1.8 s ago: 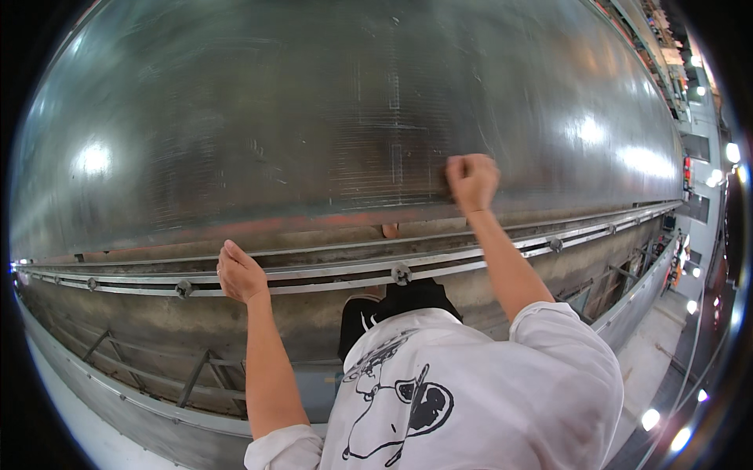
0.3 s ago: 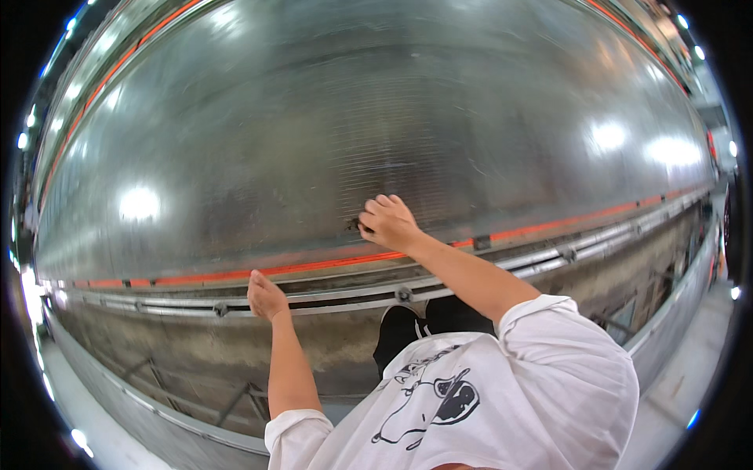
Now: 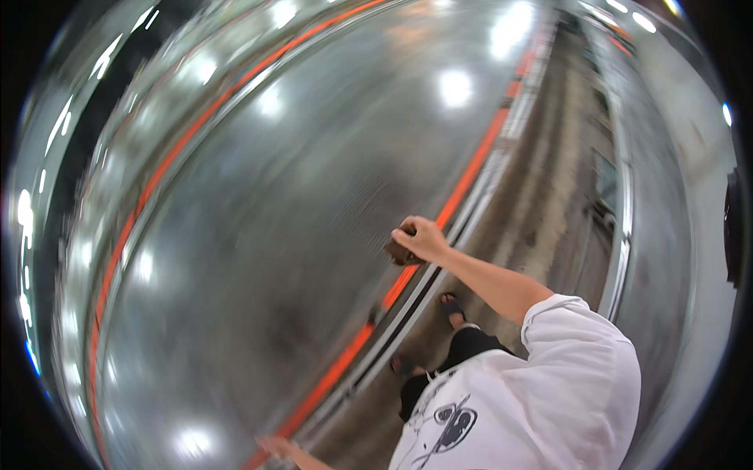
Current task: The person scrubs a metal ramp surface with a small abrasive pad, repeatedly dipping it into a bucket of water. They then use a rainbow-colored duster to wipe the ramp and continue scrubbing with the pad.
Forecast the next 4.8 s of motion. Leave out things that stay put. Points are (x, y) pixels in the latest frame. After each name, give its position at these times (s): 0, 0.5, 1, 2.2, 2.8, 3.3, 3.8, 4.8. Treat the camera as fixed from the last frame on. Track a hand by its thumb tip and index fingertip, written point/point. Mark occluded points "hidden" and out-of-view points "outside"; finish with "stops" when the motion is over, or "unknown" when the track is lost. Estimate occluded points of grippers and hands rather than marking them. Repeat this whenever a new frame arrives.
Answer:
dark brown scrubbing pad: (402, 248) (584, 223) (600, 162) (595, 79) (589, 39) (591, 43) (582, 25) (574, 13)
left hand: (272, 430)/(259, 431) (480, 187)/(475, 190) (528, 110)/(524, 115) (560, 37)/(559, 40) (558, 35)/(558, 37) (570, 19)/(570, 21) (561, 20)/(561, 22) (561, 13)/(561, 14)
right hand: (395, 234)/(402, 233) (594, 211)/(582, 213) (606, 156)/(602, 160) (595, 78)/(596, 79) (591, 39)/(588, 40) (591, 43)/(590, 42) (582, 24)/(582, 25) (575, 12)/(573, 13)

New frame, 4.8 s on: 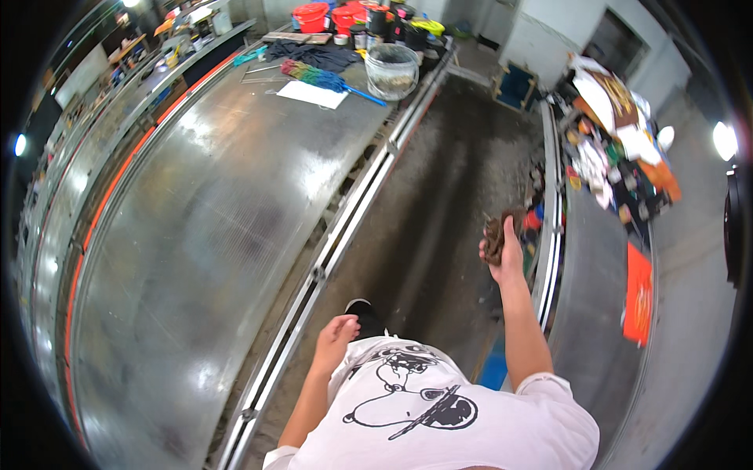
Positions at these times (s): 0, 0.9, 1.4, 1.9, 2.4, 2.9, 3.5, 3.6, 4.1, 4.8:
dark brown scrubbing pad: (498, 236) (371, 89) (374, 77) (377, 63) (394, 68) (398, 64) (384, 60) (384, 60) (393, 73) (391, 61)
left hand: (351, 321)/(356, 318) (374, 220)/(375, 224) (419, 223)/(417, 228) (412, 222)/(410, 225) (426, 221)/(425, 225) (432, 219)/(429, 223) (428, 210)/(426, 215) stops
right hand: (510, 220)/(493, 226) (373, 91)/(371, 89) (381, 79)/(369, 78) (382, 60)/(376, 60) (393, 66)/(391, 70) (402, 64)/(392, 73) (388, 55)/(386, 58) (388, 56)/(385, 59) (400, 76)/(395, 75) (393, 62)/(390, 63)

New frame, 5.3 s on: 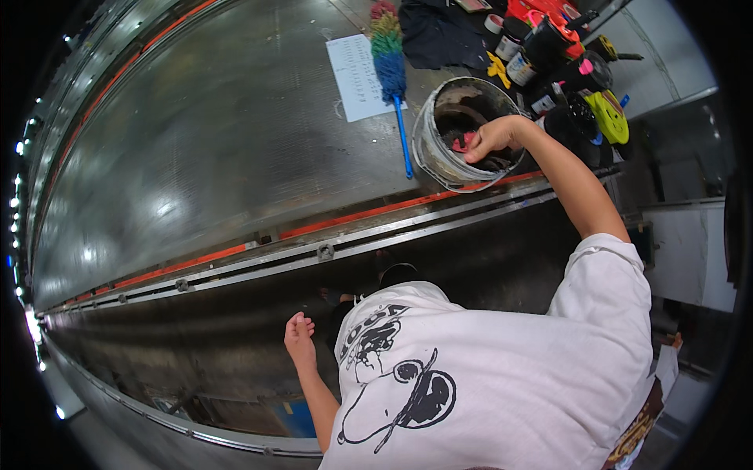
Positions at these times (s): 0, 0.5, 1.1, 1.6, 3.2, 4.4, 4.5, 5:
dark brown scrubbing pad: (473, 149) (481, 153) (481, 136) (474, 108) (236, 354) (317, 405) (326, 407) (293, 394)
rainbow duster with blue handle: (392, 76) (392, 76) (392, 76) (392, 76) (379, 71) (266, 68) (249, 91) (192, 143)
left hand: (298, 317)/(302, 314) (311, 328)/(315, 326) (309, 319)/(314, 317) (298, 319)/(302, 315) (219, 354)/(227, 345) (299, 414)/(305, 405) (310, 417)/(316, 408) (276, 399)/(283, 392)
right hand: (465, 162)/(464, 163) (476, 161)/(464, 161) (481, 144)/(473, 131) (468, 96)/(475, 101) (377, 101)/(397, 93) (277, 91)/(284, 79) (258, 114)/(264, 113) (223, 146)/(225, 130)

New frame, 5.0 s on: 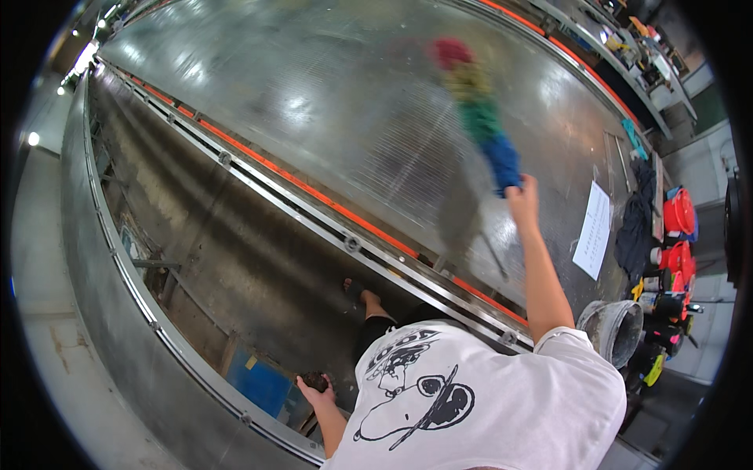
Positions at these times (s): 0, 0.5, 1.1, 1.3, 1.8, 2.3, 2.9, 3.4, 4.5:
dark brown scrubbing pad: (314, 382) (258, 344) (230, 333) (202, 303) (193, 292) (174, 255) (161, 242) (138, 210) (125, 175)
rainbow duster with blue handle: (497, 153) (299, 172) (307, 110) (246, 111) (328, 64) (310, 52) (218, 62) (203, 68) (178, 51)
left hand: (294, 374)/(304, 372) (240, 335)/(252, 334) (214, 325)/(225, 326) (186, 294)/(199, 296) (178, 283)/(191, 286) (164, 248)/(173, 250) (153, 234)/(161, 237) (131, 204)/(137, 207) (120, 172)/(126, 173)
right hand: (509, 185)/(515, 173) (337, 193)/(336, 176) (326, 143)/(331, 137) (277, 137)/(280, 121) (335, 91)/(342, 87) (322, 73)/(329, 71) (236, 76)/(244, 71) (213, 88)/(219, 84) (191, 62)/(197, 54)

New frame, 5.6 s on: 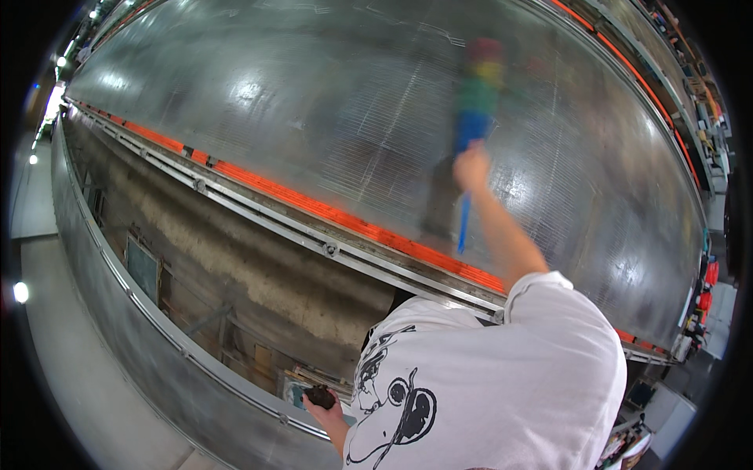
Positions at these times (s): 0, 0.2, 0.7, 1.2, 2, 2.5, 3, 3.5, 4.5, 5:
dark brown scrubbing pad: (320, 397) (290, 369) (304, 384) (205, 316) (161, 280) (182, 316) (160, 269) (147, 265) (108, 225) (114, 235)
rainbow duster with blue handle: (474, 123) (311, 202) (515, 143) (244, 148) (201, 116) (221, 90) (239, 52) (145, 141) (134, 102) (159, 76)
left hand: (301, 394)/(309, 390) (272, 365)/(281, 359) (287, 380)/(296, 376) (190, 312)/(199, 308) (150, 275)/(158, 273) (169, 310)/(178, 311) (151, 264)/(160, 264) (139, 259)/(148, 260) (102, 221)/(108, 222) (109, 231)/(115, 232)
right hand: (466, 149)/(471, 144) (342, 220)/(333, 203) (498, 143)/(497, 144) (265, 164)/(265, 146) (213, 126)/(217, 113) (221, 111)/(226, 106) (233, 70)/(242, 67) (152, 146)/(154, 137) (137, 108)/(141, 101) (156, 89)/(161, 84)

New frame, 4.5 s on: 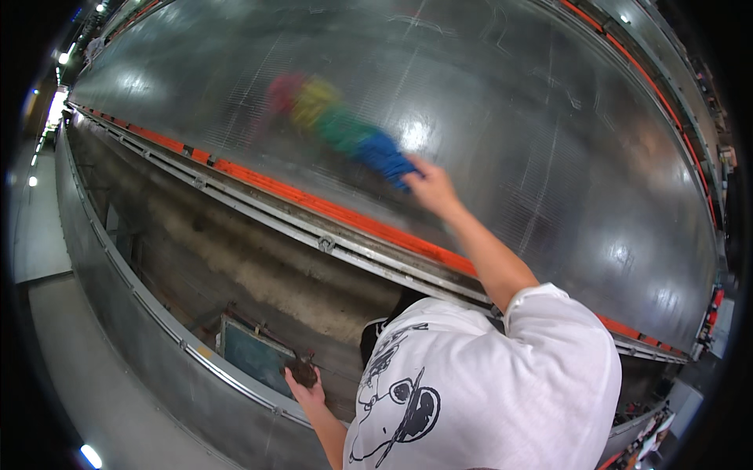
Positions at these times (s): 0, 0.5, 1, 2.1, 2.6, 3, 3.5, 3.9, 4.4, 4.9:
dark brown scrubbing pad: (302, 372) (304, 375) (259, 327) (199, 293) (181, 285) (163, 271) (140, 237) (120, 222) (128, 233) (115, 194)
rainbow duster with blue handle: (376, 152) (417, 109) (466, 126) (288, 75) (275, 55) (220, 82) (216, 56) (150, 113) (202, 27) (131, 112)
left hand: (285, 370)/(291, 363) (287, 369)/(298, 367) (245, 319)/(255, 318) (190, 285)/(197, 286) (173, 277)/(181, 279) (156, 264)/(162, 265) (133, 233)/(140, 234) (114, 218)/(120, 220) (124, 226)/(130, 229) (111, 190)/(116, 192)
right hand: (404, 176)/(403, 157) (419, 137)/(424, 128) (457, 152)/(471, 145) (283, 92)/(285, 102) (272, 82)/(282, 71) (217, 104)/(222, 100) (214, 71)/(217, 72) (152, 125)/(156, 119) (196, 40)/(203, 39) (137, 113)/(139, 106)

